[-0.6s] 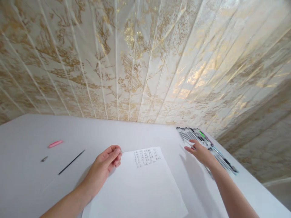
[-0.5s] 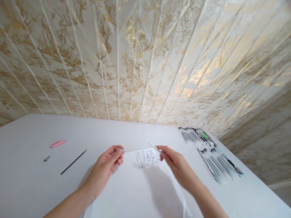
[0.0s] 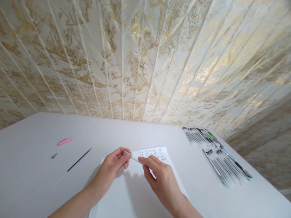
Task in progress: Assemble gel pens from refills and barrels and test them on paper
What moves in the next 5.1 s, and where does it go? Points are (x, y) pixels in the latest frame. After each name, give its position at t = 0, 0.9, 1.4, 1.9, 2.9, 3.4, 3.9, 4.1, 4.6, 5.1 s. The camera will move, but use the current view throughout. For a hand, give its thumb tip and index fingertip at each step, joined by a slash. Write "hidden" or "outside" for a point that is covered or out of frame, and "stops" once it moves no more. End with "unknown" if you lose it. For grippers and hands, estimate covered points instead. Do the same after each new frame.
light blue and white gel pen: (140, 162) (143, 167) (139, 171) (141, 166) (137, 174) (132, 185) (141, 172) (137, 173) (134, 179) (130, 193)
translucent gray-blue pen cap: (127, 154) (127, 155) (122, 167) (74, 140) (107, 173) (111, 181) (113, 179) (114, 179) (116, 177) (120, 192)
pink pen cap: (64, 142) (64, 142) (64, 142) (80, 152) (115, 174) (119, 183) (87, 158) (76, 150) (73, 153) (73, 153)
left hand: (129, 152)/(131, 155) (132, 155)/(133, 159) (127, 168)/(128, 175) (81, 145)/(79, 147) (118, 172)/(114, 178) (122, 181)/(119, 189) unknown
right hand: (148, 166)/(139, 162) (144, 169)/(141, 168) (148, 171)/(140, 172) (146, 170)/(141, 170) (145, 173)/(138, 177) (138, 183)/(131, 188) (144, 174)/(141, 177) (143, 174)/(138, 177) (144, 179)/(135, 181) (138, 189)/(133, 196)

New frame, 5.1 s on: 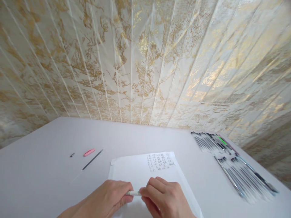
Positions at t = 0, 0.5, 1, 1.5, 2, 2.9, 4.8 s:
light blue and white gel pen: (139, 194) (138, 195) (147, 188) (151, 191) (143, 199) (154, 190) (152, 188)
translucent gray-blue pen cap: (129, 193) (130, 195) (128, 187) (122, 186) (128, 194) (125, 185) (127, 188)
left hand: (133, 195)/(128, 204) (131, 197)/(126, 205) (135, 191)/(128, 195) (129, 187)/(124, 195) (137, 198)/(131, 207) (132, 186)/(129, 193) (133, 192)/(133, 187)
right hand: (146, 191)/(141, 197) (146, 192)/(140, 199) (149, 190)/(145, 192) (156, 193)/(151, 193) (150, 199)/(145, 201) (157, 192)/(154, 191) (158, 193)/(153, 190)

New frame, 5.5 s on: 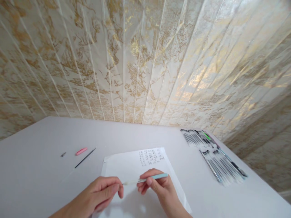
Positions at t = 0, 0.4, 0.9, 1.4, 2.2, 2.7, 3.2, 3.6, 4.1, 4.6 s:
light blue and white gel pen: (146, 180) (148, 177) (145, 184) (145, 181) (146, 178) (153, 170) (134, 174) (80, 167) (87, 148) (65, 161)
translucent gray-blue pen cap: (119, 184) (116, 182) (119, 190) (120, 190) (122, 182) (76, 159) hidden hidden hidden hidden
black ink refill: (85, 158) (85, 158) (85, 158) (85, 158) (85, 158) (85, 158) (85, 158) (85, 158) (85, 149) (65, 159)
left hand: (123, 183)/(121, 200) (125, 183)/(125, 185) (125, 189)/(124, 194) (125, 190)/(126, 186) (125, 182)/(126, 187) (82, 160)/(83, 160) (70, 161)/(73, 162) (78, 155)/(82, 152) (83, 152)/(91, 148) (66, 163)/(66, 154)
right hand: (149, 176)/(143, 177) (149, 175)/(144, 176) (143, 183)/(138, 184) (143, 178)/(136, 184) (146, 174)/(140, 178) (152, 167)/(150, 168) (125, 193)/(126, 169) (73, 184)/(83, 162) (126, 180)/(124, 175) (130, 177)/(128, 179)

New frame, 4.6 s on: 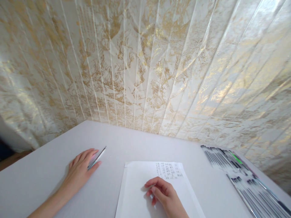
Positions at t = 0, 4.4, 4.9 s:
right hand: (150, 186)/(147, 188) (163, 200)/(161, 177) (213, 178)/(207, 175)

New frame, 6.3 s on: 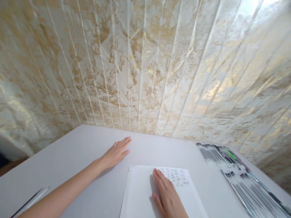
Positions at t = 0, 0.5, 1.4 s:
left hand: (130, 151)/(133, 141) (122, 171)/(127, 155) (110, 182)/(117, 164)

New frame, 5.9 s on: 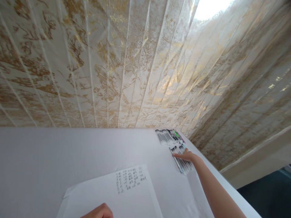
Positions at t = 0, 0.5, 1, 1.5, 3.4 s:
bunch of clear and blue gel pens: (182, 159) (183, 164) (158, 146) (114, 149) outside
bunch of pens with a green item: (169, 136) (169, 136) (169, 136) (169, 136) (148, 136)
right hand: (173, 154)/(187, 149) (178, 159)/(181, 156) (153, 146)/(153, 142) (108, 153)/(108, 149) (142, 136)/(153, 130)

